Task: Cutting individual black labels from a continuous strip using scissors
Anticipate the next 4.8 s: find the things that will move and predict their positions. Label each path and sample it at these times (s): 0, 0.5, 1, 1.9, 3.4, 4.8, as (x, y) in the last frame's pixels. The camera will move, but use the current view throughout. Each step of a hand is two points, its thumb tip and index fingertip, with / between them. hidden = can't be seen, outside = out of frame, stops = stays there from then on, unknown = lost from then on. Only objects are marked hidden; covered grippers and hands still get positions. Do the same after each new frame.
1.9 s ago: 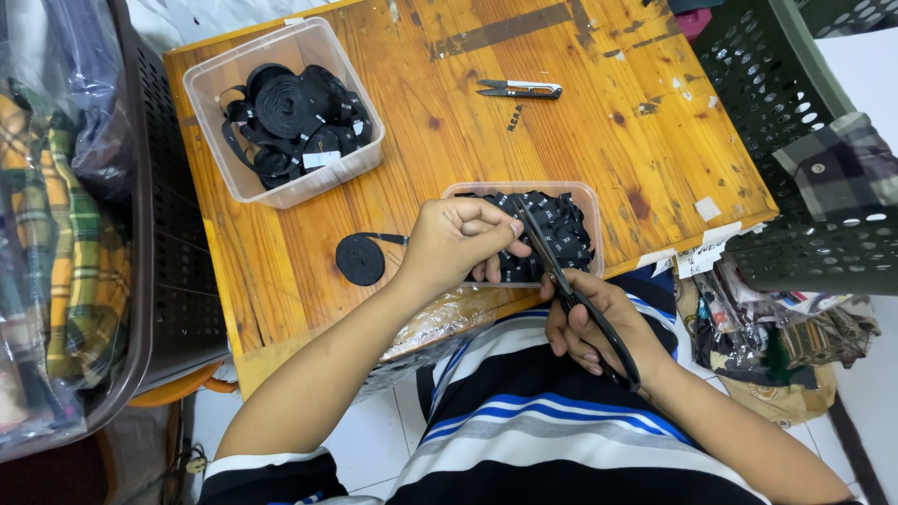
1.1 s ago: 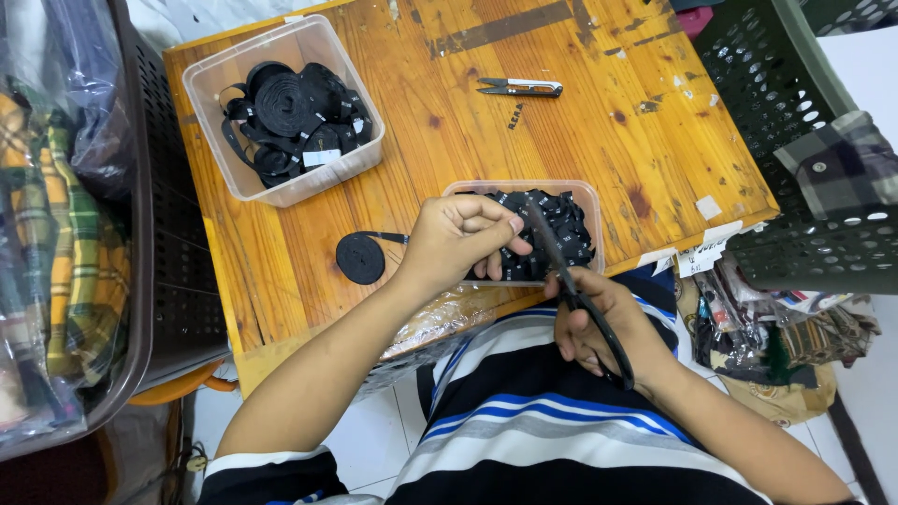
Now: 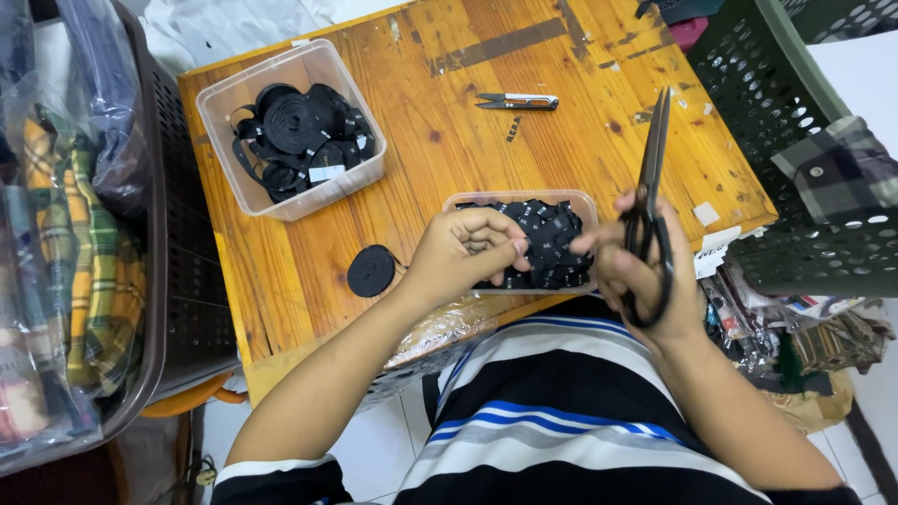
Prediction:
large black scissors: (648, 210) (583, 300) (574, 292) (575, 288) (589, 286) (579, 297)
left hand: (524, 249)/(530, 240) (500, 218)/(507, 210) (515, 234)/(522, 227) (518, 235)/(525, 231) (514, 235)/(522, 231) (510, 226)/(516, 224)
right hand: (606, 255)/(619, 206) (577, 346)/(549, 295) (575, 330)/(547, 287) (563, 303)/(546, 291) (564, 300)/(560, 280) (578, 314)/(540, 287)

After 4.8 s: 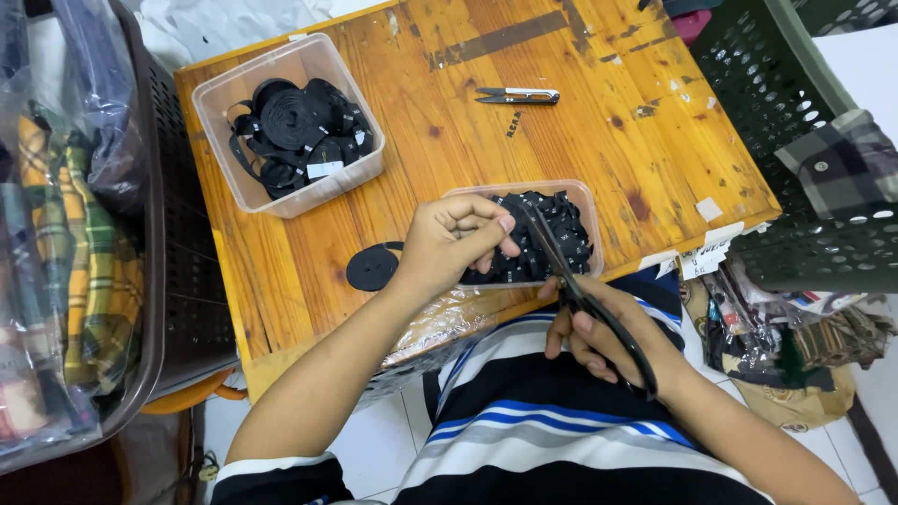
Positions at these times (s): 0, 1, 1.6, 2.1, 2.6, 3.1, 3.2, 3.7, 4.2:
large black scissors: (578, 296) (660, 245) (669, 243) (655, 242) (631, 239) (583, 291) (574, 296) stops
left hand: (509, 224)/(514, 221) (541, 273)/(548, 271) (537, 265)/(547, 262) (545, 283)/(548, 271) (547, 274)/(551, 267) (520, 236)/(521, 226) (513, 227)/(518, 220) stops
right hand: (577, 313)/(539, 285) (591, 267)/(624, 232) (608, 255)/(636, 230) (584, 261)/(616, 232) (562, 261)/(589, 224) (545, 338)/(538, 276) (537, 318)/(537, 268) (553, 307)/(548, 270) (554, 307)/(546, 272)

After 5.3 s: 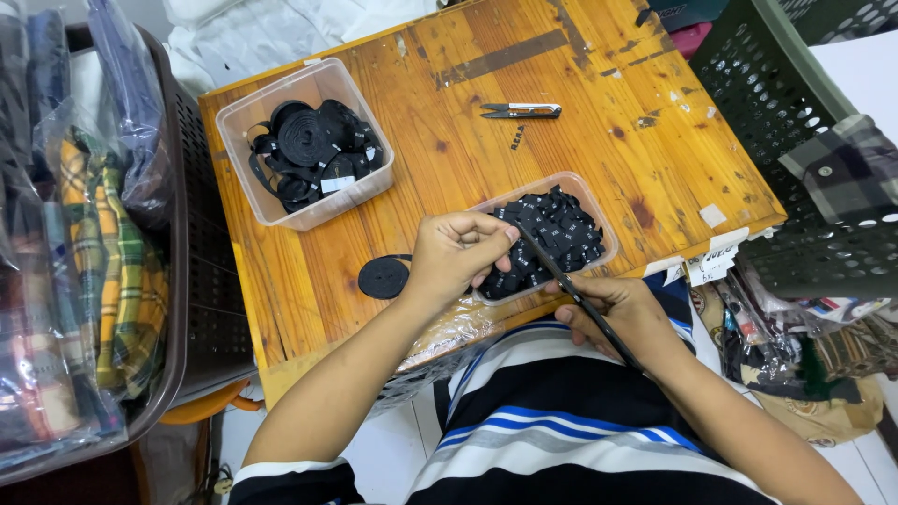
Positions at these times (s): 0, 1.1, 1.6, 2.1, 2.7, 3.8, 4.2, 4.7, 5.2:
large black scissors: (577, 296) (656, 228) (651, 240) (668, 244) (582, 295) (573, 296) (573, 299) (572, 299) (621, 249)
left hand: (514, 235)/(516, 231) (548, 288)/(550, 260) (559, 311)/(554, 287) (532, 257)/(539, 246) (497, 221)/(497, 215) (508, 239)/(515, 238) (510, 242)/(518, 240) (508, 243)/(515, 240) (525, 248)/(535, 250)
right hand: (555, 313)/(548, 279) (597, 250)/(625, 221) (596, 260)/(623, 230) (627, 273)/(635, 228) (567, 303)/(547, 304) (558, 309)/(542, 306) (556, 312)/(540, 311) (552, 315)/(539, 316) (577, 274)/(584, 243)

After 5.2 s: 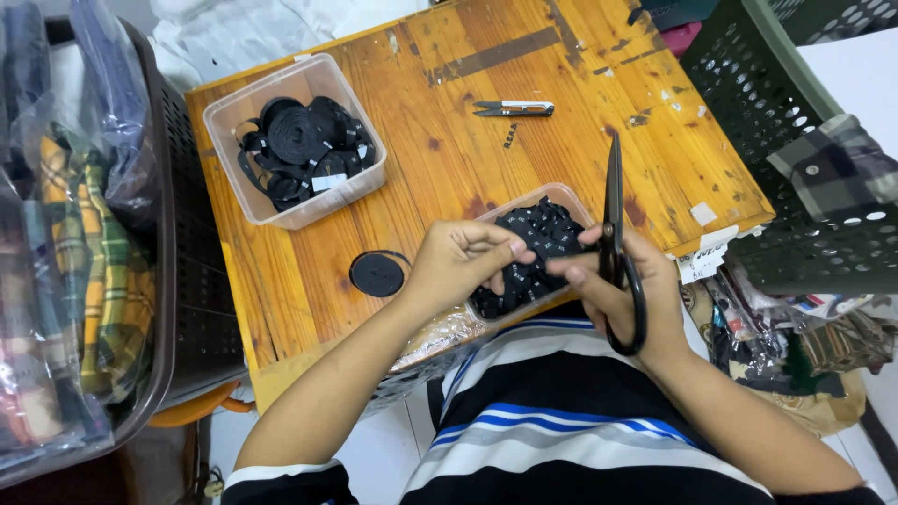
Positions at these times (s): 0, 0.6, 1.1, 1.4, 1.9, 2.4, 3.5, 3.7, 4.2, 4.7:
large black scissors: (615, 247) (616, 219) (583, 300) (581, 294) (570, 293) (566, 293) (588, 228) (605, 221) (612, 300) (580, 299)
left hand: (520, 246)/(529, 248) (529, 262)/(533, 256) (514, 235)/(518, 233) (497, 214)/(502, 212) (508, 230)/(513, 232) (508, 231)/(513, 234) (526, 256)/(530, 269) (529, 261)/(536, 264) (507, 238)/(520, 238) (499, 222)/(511, 225)
right hand: (572, 272)/(578, 241) (561, 251)/(586, 216) (565, 333)/(554, 313) (557, 304)/(549, 305) (552, 301)/(537, 306) (550, 301)/(535, 306) (530, 265)/(562, 227) (545, 256)/(577, 218) (625, 335)/(574, 301) (583, 313)/(547, 307)

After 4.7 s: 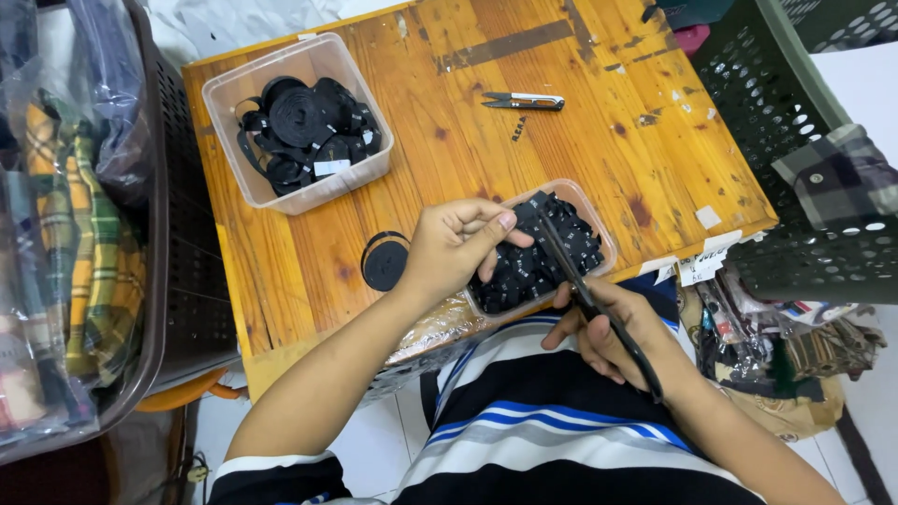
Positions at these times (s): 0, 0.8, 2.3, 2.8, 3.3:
left hand: (509, 217)/(520, 220) (513, 219)/(526, 225) (528, 230)/(532, 221) stops
right hand: (593, 313)/(552, 306) (582, 301)/(546, 308) (575, 303)/(551, 309) (572, 305)/(550, 313) (590, 302)/(561, 304)

